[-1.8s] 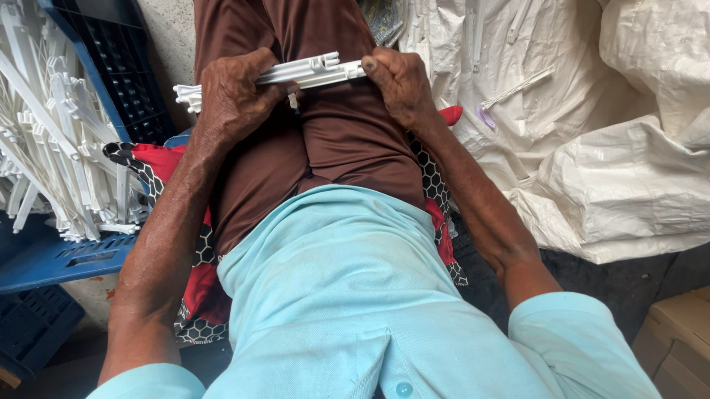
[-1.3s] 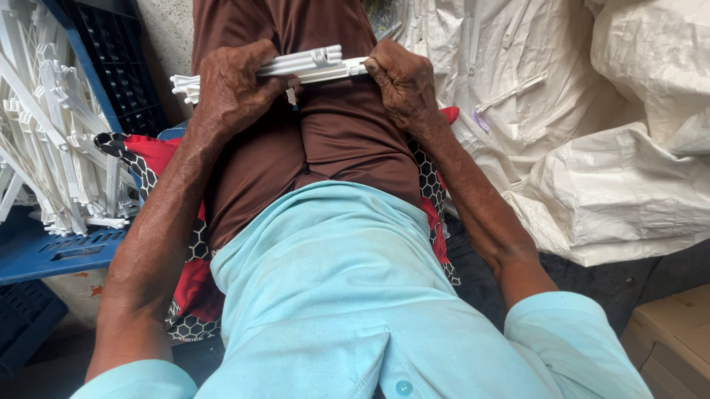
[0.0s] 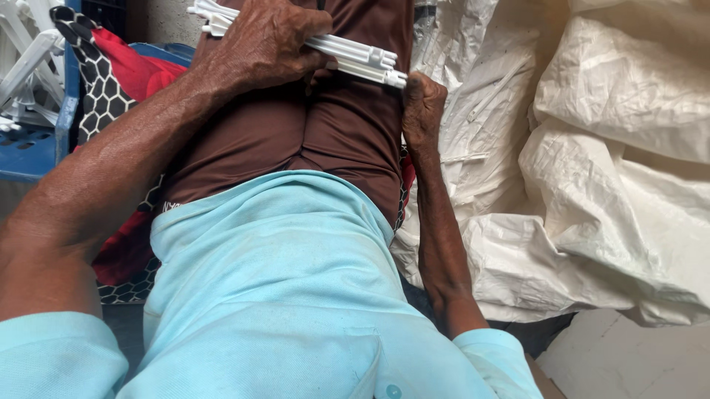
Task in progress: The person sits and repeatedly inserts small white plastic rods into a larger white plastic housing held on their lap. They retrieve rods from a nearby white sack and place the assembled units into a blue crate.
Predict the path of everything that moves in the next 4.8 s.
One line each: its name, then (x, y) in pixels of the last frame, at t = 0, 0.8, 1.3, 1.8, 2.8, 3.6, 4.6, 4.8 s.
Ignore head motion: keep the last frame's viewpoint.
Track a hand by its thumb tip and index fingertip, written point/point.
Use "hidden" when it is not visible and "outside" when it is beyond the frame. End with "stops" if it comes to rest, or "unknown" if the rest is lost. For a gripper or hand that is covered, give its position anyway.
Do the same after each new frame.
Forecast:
bundle of long white plastic housings: (300, 44) (301, 42) (300, 41) (300, 43) (304, 42) (302, 42) outside outside
left hand: (331, 62)/(315, 47) (330, 60)/(314, 45) (331, 61)/(312, 46) (332, 61)/(312, 46) (335, 62)/(310, 47) (334, 63)/(313, 46) outside outside
right hand: (417, 75)/(411, 99) (407, 83)/(410, 98) (410, 82)/(410, 96) (406, 83)/(409, 97) (414, 78)/(413, 96) (411, 67)/(407, 100) (428, 122)/(430, 113) (447, 113)/(447, 105)

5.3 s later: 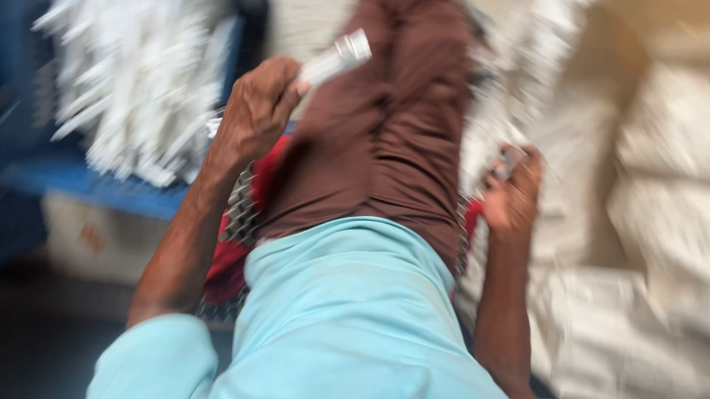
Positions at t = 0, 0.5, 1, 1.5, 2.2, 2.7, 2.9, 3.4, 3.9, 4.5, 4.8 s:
bundle of long white plastic housings: (291, 84) (395, 112) (391, 113) (390, 114) (387, 112) stops
small white plastic rod: hidden (488, 141) (467, 137) (468, 138) (462, 134) stops
left hand: (305, 82)/(295, 78) (422, 123)/(399, 114) (417, 129)/(389, 118) stops
right hand: (522, 160)/(526, 149) (488, 141)/(495, 133) (469, 141)/(476, 133) (467, 139)/(475, 135) (476, 133)/(468, 148) (479, 134)/(470, 154) (475, 137)/(469, 153) (476, 135)/(471, 159) (470, 135)/(466, 151) (470, 136)/(467, 154) (476, 143)/(469, 154)

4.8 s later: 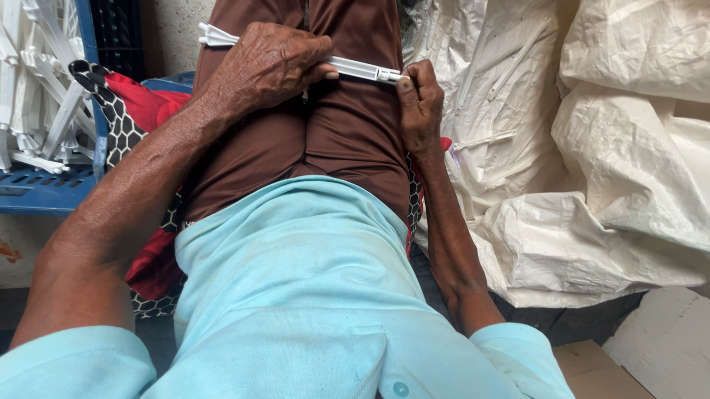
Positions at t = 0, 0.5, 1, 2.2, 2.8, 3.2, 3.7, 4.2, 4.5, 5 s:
right hand: (410, 79)/(404, 92) (408, 76)/(408, 89) (404, 79)/(405, 94) (400, 67)/(404, 94) (411, 67)/(408, 92) (407, 66)/(409, 92) (411, 64)/(410, 91) (407, 67)/(409, 87) (399, 71)/(405, 91) (401, 73)/(408, 92)

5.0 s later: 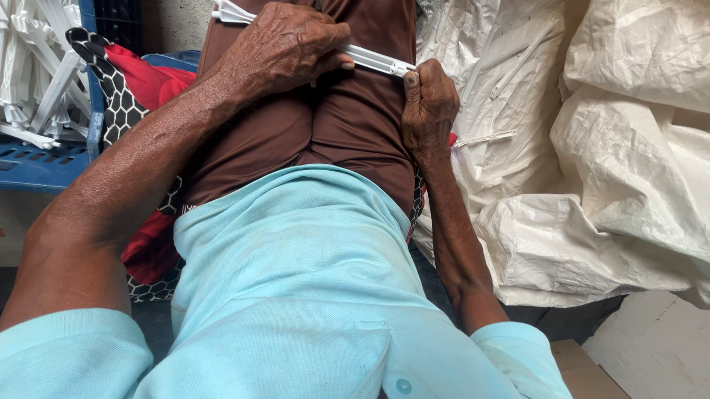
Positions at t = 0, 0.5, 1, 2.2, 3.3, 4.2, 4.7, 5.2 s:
bundle of long white plastic housings: (313, 41) (314, 43) (311, 42) (240, 23) hidden hidden hidden hidden
pair of long white plastic housings: hidden hidden hidden hidden hidden hidden (496, 85) (374, 93)
left hand: (353, 65)/(332, 48) (354, 65)/(333, 49) (352, 66)/(333, 48) (265, 29)/(234, 25) outside outside (419, 19)/outside (364, 111)/(390, 80)
right hand: (415, 72)/(418, 92) (413, 76)/(417, 96) (419, 62)/(415, 100) (462, 99)/(444, 109) (496, 150)/(494, 147) (451, 131)/(460, 133) (487, 114)/(482, 111) (463, 102)/(475, 82)

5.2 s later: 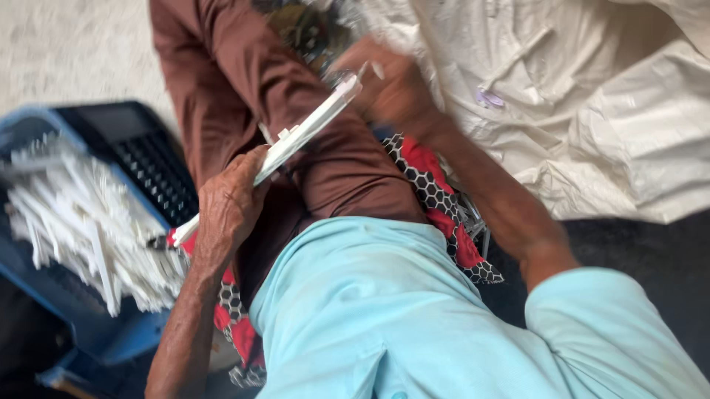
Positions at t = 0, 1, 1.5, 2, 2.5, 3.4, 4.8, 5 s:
pair of long white plastic housings: (272, 157) (246, 173) (245, 153) (240, 145) (241, 145) stops
small white plastic rod: hidden (380, 114) (373, 107) (347, 102) (332, 107) (333, 104) (339, 107) (340, 105)
left hand: (278, 175)/(274, 140) (265, 180)/(255, 168) (262, 156)/(249, 159) (258, 152)/(246, 146) (263, 152)/(245, 149) (257, 149)/(252, 145) stops
right hand: (337, 108)/(335, 81) (378, 118)/(366, 90) (376, 104)/(378, 96) (354, 106)/(357, 93) (340, 105)/(341, 99) (339, 100)/(344, 99) (342, 96)/(355, 111) (346, 95)/(354, 106)

